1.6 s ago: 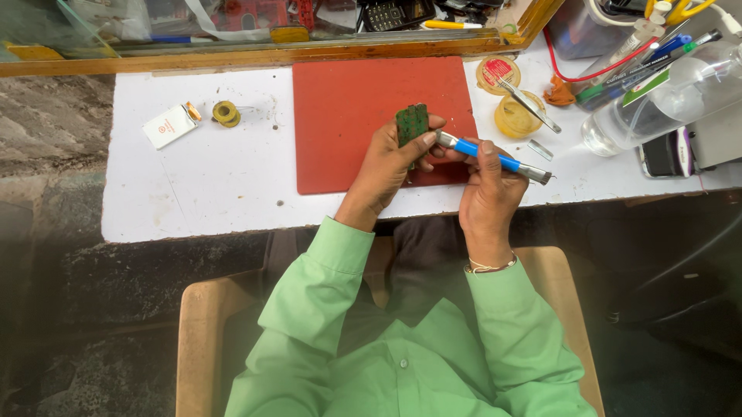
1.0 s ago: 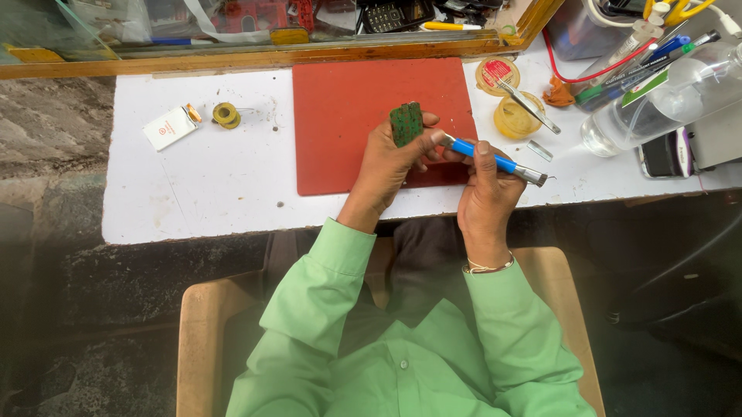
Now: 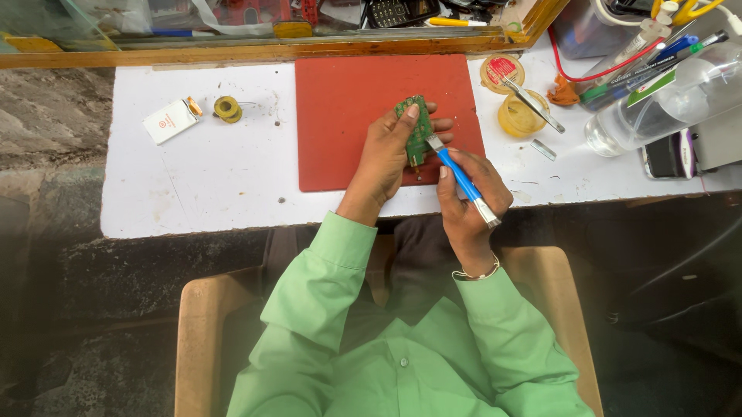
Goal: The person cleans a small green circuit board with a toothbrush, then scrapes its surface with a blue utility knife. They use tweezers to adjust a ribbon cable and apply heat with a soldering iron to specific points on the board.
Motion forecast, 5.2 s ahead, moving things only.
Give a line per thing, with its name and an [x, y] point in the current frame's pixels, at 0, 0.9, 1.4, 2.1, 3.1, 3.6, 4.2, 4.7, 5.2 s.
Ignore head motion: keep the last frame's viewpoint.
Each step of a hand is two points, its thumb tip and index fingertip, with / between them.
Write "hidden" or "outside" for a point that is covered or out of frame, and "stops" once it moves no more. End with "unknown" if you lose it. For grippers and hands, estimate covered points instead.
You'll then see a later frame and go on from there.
blue utility knife with metal ends: [463, 180] [461, 182] [465, 185] [459, 188] [450, 187] [446, 192] [444, 193] [458, 182] [450, 183]
right hand: [444, 167]/[453, 152] [445, 169]/[452, 158] [443, 170]/[450, 158] [436, 173]/[441, 160] [431, 173]/[435, 161] [432, 170]/[438, 158] [435, 169]/[441, 158] [438, 168]/[443, 157] [426, 171]/[432, 159]

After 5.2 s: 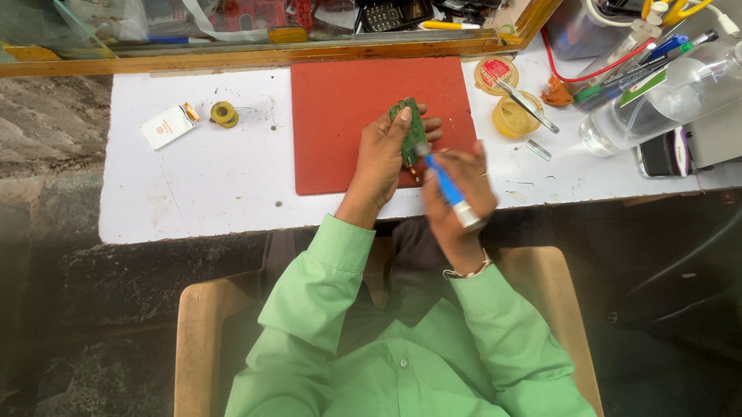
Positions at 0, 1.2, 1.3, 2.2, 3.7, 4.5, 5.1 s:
blue utility knife with metal ends: [446, 184] [434, 191] [458, 178] [459, 178] [460, 179] [513, 166] [466, 189]
right hand: [422, 173]/[428, 161] [429, 168]/[435, 156] [428, 169]/[433, 156] [430, 167]/[436, 156] [431, 168]/[437, 157] [507, 156]/[500, 147] [442, 171]/[448, 159]

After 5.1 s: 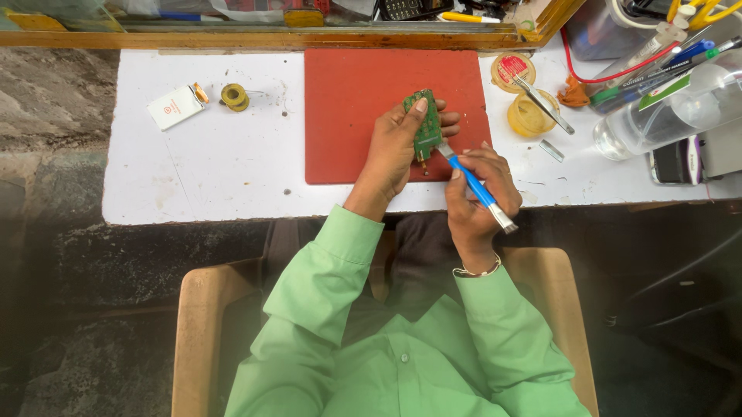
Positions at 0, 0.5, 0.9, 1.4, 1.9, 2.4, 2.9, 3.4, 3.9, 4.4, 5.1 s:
small green circuit board: [424, 123] [425, 123] [423, 122] [412, 108] [428, 109] [433, 117] [433, 118] [434, 118] [420, 113] [421, 119] [425, 121]
blue utility knife with metal ends: [477, 186] [468, 188] [457, 183] [505, 162] [499, 141] [507, 141] [507, 147] [506, 145] [486, 147] [475, 189] [465, 188]
left hand: [421, 99]/[439, 103] [422, 101]/[440, 106] [421, 101]/[438, 106] [383, 90]/[408, 74] [412, 103]/[424, 84] [420, 114]/[429, 100] [421, 114]/[426, 87] [422, 111]/[429, 93] [416, 100]/[437, 97] [424, 106]/[440, 110] [428, 109]/[443, 116]
right hand: [453, 167]/[460, 155] [444, 168]/[449, 156] [439, 170]/[444, 158] [489, 149]/[491, 130] [464, 128]/[491, 112] [476, 128]/[501, 113] [470, 134]/[501, 119] [473, 131]/[501, 116] [454, 134]/[474, 117] [455, 174]/[469, 159] [448, 169]/[457, 160]

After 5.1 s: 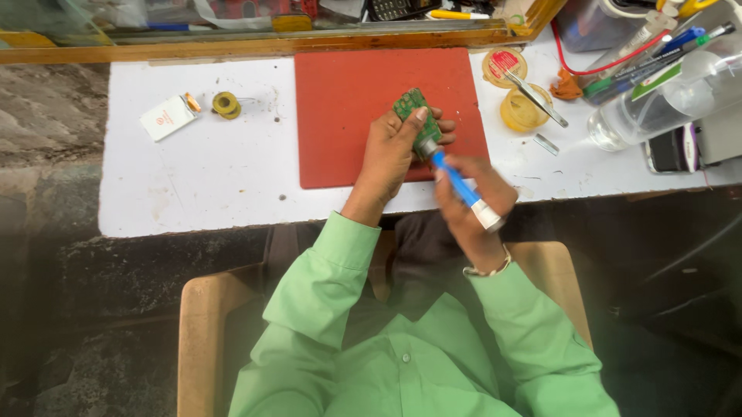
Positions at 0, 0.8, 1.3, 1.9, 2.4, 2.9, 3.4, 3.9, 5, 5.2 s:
blue utility knife with metal ends: [461, 185] [469, 183] [483, 187] [470, 193] [479, 184] [483, 185] [499, 178] [473, 177] [523, 157] [518, 165]
left hand: [421, 108]/[437, 114] [418, 107]/[435, 111] [419, 106]/[435, 110] [422, 106]/[437, 111] [427, 109]/[442, 118] [437, 118]/[447, 126] [427, 111]/[442, 113] [423, 110]/[440, 112] [418, 107]/[436, 111] [410, 100]/[433, 107]
right hand: [444, 167]/[452, 158] [449, 171]/[458, 162] [463, 171]/[472, 164] [448, 180]/[455, 167] [454, 173]/[460, 164] [454, 178]/[456, 166] [476, 165]/[484, 158] [447, 168]/[455, 157] [501, 138]/[510, 132] [510, 150]/[516, 133]

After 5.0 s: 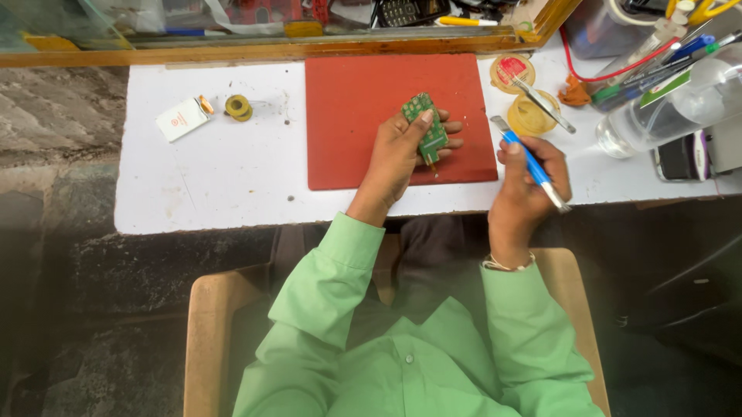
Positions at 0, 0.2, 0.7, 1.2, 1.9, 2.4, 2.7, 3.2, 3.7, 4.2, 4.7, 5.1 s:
small green circuit board: [427, 126] [423, 124] [430, 125] [430, 127] [435, 120] [434, 125] [434, 126] [422, 116] [418, 116] [421, 116] [417, 138] [400, 147]
blue utility knife with metal ends: [530, 162] [524, 170] [470, 152] [482, 158] [507, 150] [509, 151] [509, 150] [522, 138] [508, 122] [512, 127] stops
left hand: [426, 111]/[443, 115] [418, 104]/[441, 112] [425, 108]/[446, 119] [426, 107]/[447, 118] [439, 125]/[435, 102] [436, 125]/[433, 103] [437, 124]/[432, 101] [424, 113]/[417, 103] [416, 110]/[414, 102] [420, 113]/[413, 100] [423, 135]/[416, 116] [393, 163]/[394, 140]
right hand: [509, 143]/[517, 137] [517, 155]/[523, 138] [426, 147]/[451, 138] [458, 137]/[467, 141] [467, 142]/[500, 127] [474, 135]/[502, 129] [474, 137]/[501, 131] [535, 143]/[528, 117] [487, 134]/[499, 118] [485, 151]/[504, 130] [686, 145]/[690, 148] [690, 143]/[698, 134]

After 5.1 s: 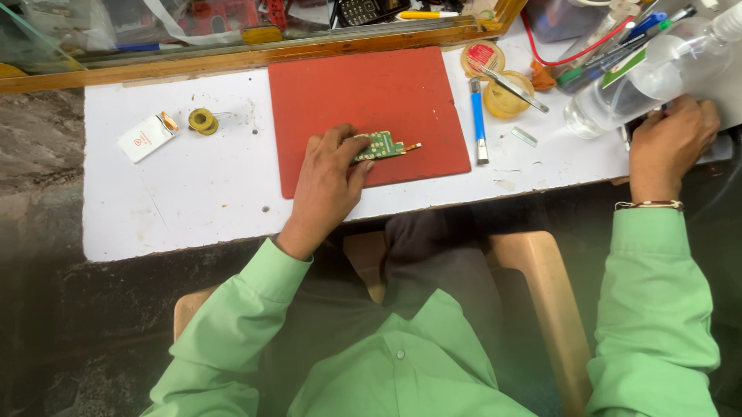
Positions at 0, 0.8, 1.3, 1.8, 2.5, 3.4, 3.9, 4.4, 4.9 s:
white and purple toothbrush: [665, 114] [430, 198] [414, 188] [408, 186] [567, 141] [549, 96] [541, 91] [534, 73] [534, 73]
right hand: [657, 117]/[664, 107] [460, 247]/[451, 213] [449, 241]/[435, 205] [442, 244]/[428, 203] [577, 189]/[590, 161] [564, 142]/[573, 127] [560, 144]/[563, 126] [533, 134]/[544, 119] [544, 111]/[536, 96]

